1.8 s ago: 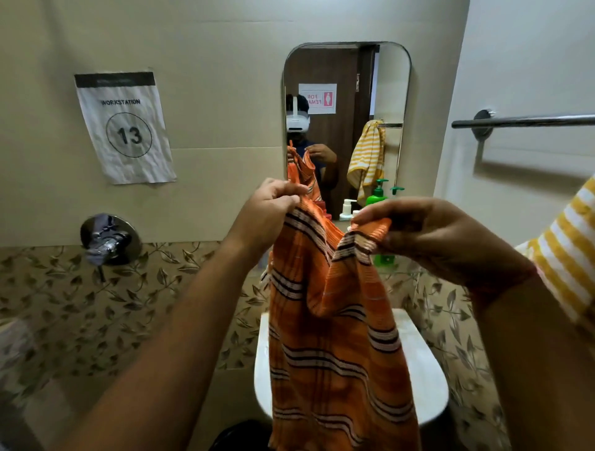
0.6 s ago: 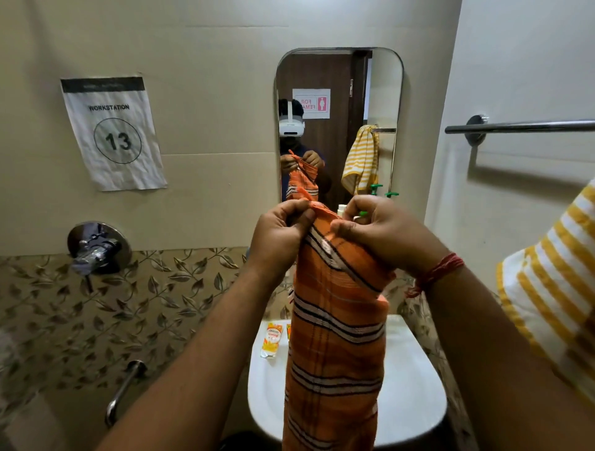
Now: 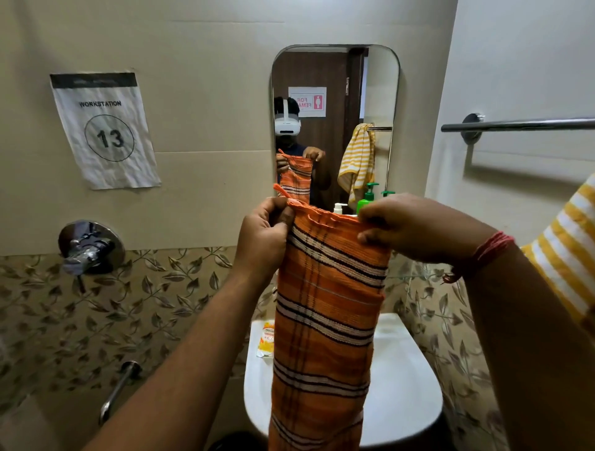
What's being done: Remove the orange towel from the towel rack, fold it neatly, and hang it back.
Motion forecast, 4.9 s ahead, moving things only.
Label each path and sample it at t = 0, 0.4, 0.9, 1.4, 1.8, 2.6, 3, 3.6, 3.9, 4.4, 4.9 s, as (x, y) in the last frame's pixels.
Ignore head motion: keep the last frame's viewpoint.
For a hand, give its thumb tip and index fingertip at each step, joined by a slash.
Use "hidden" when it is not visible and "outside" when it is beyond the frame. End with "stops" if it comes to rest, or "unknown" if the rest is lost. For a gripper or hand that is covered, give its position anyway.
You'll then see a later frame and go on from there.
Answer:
orange plaid towel: (325, 325) (333, 314) (342, 308) (334, 294) (337, 288) (345, 283) (335, 275) (355, 304) (360, 314) (333, 309) (361, 331)
left hand: (288, 209)/(297, 204) (282, 194)/(289, 189) (297, 174)/(301, 169) (278, 165)/(285, 160) (279, 166)/(266, 151) (324, 225)/(318, 210) (320, 187)/(316, 179) (326, 228)/(315, 208) (336, 242)/(328, 228) (323, 188)/(317, 184) (326, 238)/(315, 223)
right hand: (355, 238)/(359, 238) (376, 188)/(377, 204) (360, 239)/(354, 215) (366, 197)/(363, 187) (372, 174)/(373, 169) (395, 172)/(389, 170) (363, 236)/(359, 220) (371, 212)/(364, 206) (378, 204)/(369, 212) (384, 225)/(368, 212) (381, 224)/(378, 223)

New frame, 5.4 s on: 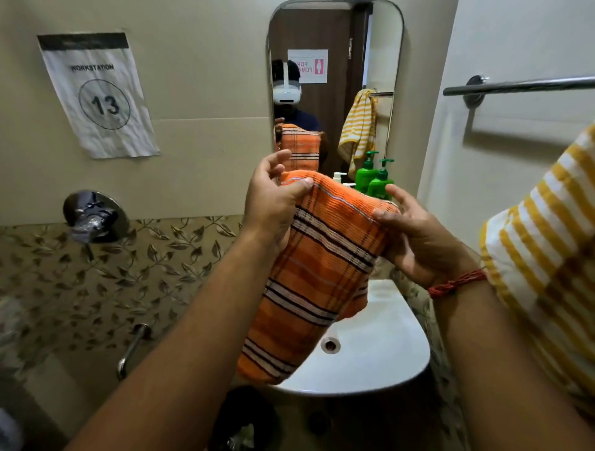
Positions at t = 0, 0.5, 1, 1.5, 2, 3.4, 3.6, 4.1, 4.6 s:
orange plaid towel: (316, 270) (326, 294) (326, 278) (325, 269) (331, 245) (345, 227) (366, 213) (458, 148) (507, 102)
left hand: (311, 180)/(290, 153) (291, 196)/(274, 158) (294, 196)/(290, 175) (290, 196)/(300, 170) (281, 164)/(283, 153) (319, 175)/(319, 165) (342, 163)/(338, 150) (426, 110)/(438, 77) (481, 72)/(499, 49)
right hand: (372, 216)/(381, 184) (354, 201)/(370, 167) (357, 198)/(375, 175) (368, 207)/(366, 189) (367, 166)/(375, 155) (367, 183)/(396, 155) (391, 174)/(426, 144) (502, 92)/outside (571, 39)/outside

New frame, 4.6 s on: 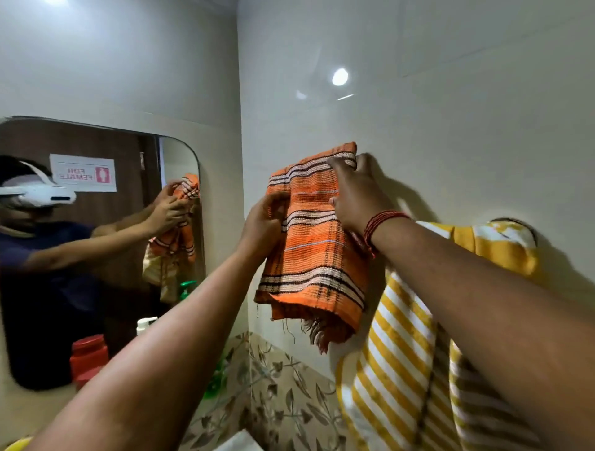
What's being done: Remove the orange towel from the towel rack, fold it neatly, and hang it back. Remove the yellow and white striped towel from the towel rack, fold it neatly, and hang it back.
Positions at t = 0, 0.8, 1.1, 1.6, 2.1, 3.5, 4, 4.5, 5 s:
orange plaid towel: (311, 242) (309, 260) (313, 266) (327, 267) (318, 267) (309, 268) (299, 262) stops
left hand: (283, 215)/(292, 198) (285, 210)/(294, 197) (290, 247)/(297, 209) (289, 257)/(296, 209) (282, 276)/(281, 265) (285, 252)/(279, 210) (394, 330)/(384, 272) (434, 272)/(435, 260) (427, 321)/(438, 303)
right hand: (340, 199)/(331, 158) (314, 216)/(305, 210) (313, 216)/(310, 220) (269, 210)/(288, 208) (262, 230)/(286, 236) (317, 253)/(339, 210) (444, 312)/(480, 294) (468, 290)/(471, 295) (465, 345)/(464, 335)

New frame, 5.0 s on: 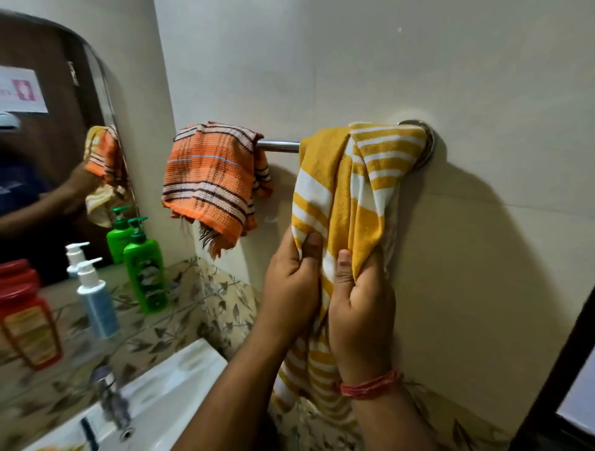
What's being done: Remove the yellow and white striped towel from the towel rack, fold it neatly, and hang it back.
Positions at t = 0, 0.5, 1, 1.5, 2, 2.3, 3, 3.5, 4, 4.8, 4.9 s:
yellow and white striped towel: (335, 256) (310, 272) (232, 346) outside outside (161, 450) (122, 435) (115, 422) (133, 406) (183, 396) (184, 387)
left hand: (316, 230)/(325, 211) (277, 319)/(287, 304) outside/(132, 388) outside outside (24, 400)/outside outside outside outside (34, 421)/(79, 384) (85, 426)/(117, 407)
right hand: (343, 250)/(349, 243) (289, 354)/(289, 333) outside/(209, 377) (82, 426)/(85, 396) (176, 336)/(147, 356) (162, 328)/(130, 348) (164, 297)/(134, 305) (189, 277)/(154, 280) (198, 252)/(165, 258) (182, 255)/(145, 259) (177, 257)/(144, 256)

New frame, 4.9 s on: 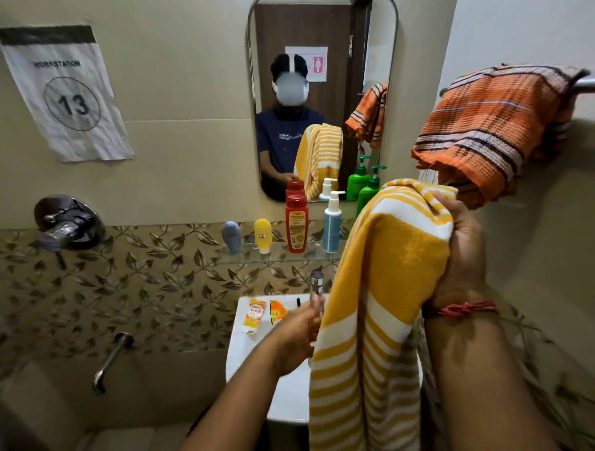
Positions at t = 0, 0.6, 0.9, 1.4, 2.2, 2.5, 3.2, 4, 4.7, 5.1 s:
yellow and white striped towel: (381, 312) (380, 313) (380, 290) (354, 341) (323, 315) (309, 311) (316, 286) (274, 264) (283, 273) (289, 269)
left hand: (323, 292)/(339, 294) (350, 363)/(351, 367) (314, 253)/(313, 257) (364, 241)/(357, 243) (309, 195)/(321, 198) (259, 159)/(268, 171) (221, 211)/(223, 210) (229, 112)/(237, 115) (250, 167)/(245, 126) (254, 160)/(257, 164)
right hand: (431, 193)/(407, 183) (444, 177)/(432, 171) (448, 207)/(423, 196) (474, 252)/(395, 271) (358, 146)/(338, 155) (327, 145)/(311, 154) (369, 96)/(360, 103) (261, 113)/(258, 134) (263, 152)/(262, 158) (257, 160)/(259, 169)

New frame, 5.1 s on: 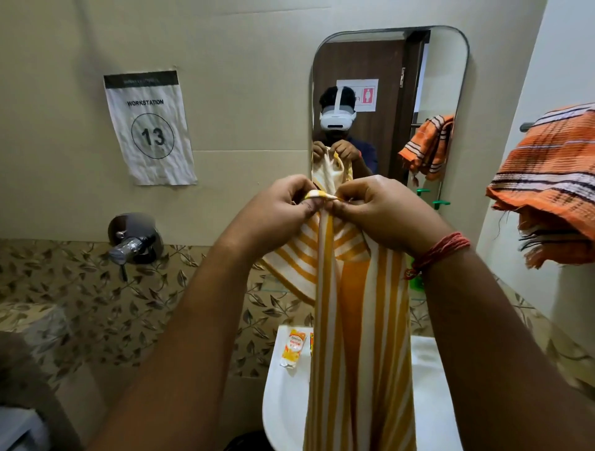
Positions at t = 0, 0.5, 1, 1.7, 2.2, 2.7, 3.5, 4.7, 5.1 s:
yellow and white striped towel: (353, 316) (339, 286) (324, 310) (338, 303) (345, 305) (354, 308) (359, 301) (337, 296) (336, 311)
left hand: (322, 197)/(324, 202) (249, 151)/(247, 142) (351, 204)/(353, 179) (343, 192)/(352, 190) (355, 190)/(361, 179) (339, 180)/(340, 159) (315, 186)/(325, 190) (329, 183)/(332, 188) (338, 197)/(352, 179)
right hand: (325, 198)/(325, 206) (346, 199)/(353, 207) (327, 192)/(329, 200) (339, 174)/(342, 178) (349, 181)/(350, 189) (361, 188)/(363, 197) (382, 206)/(378, 209) (395, 213)/(372, 179) (329, 216)/(343, 218)

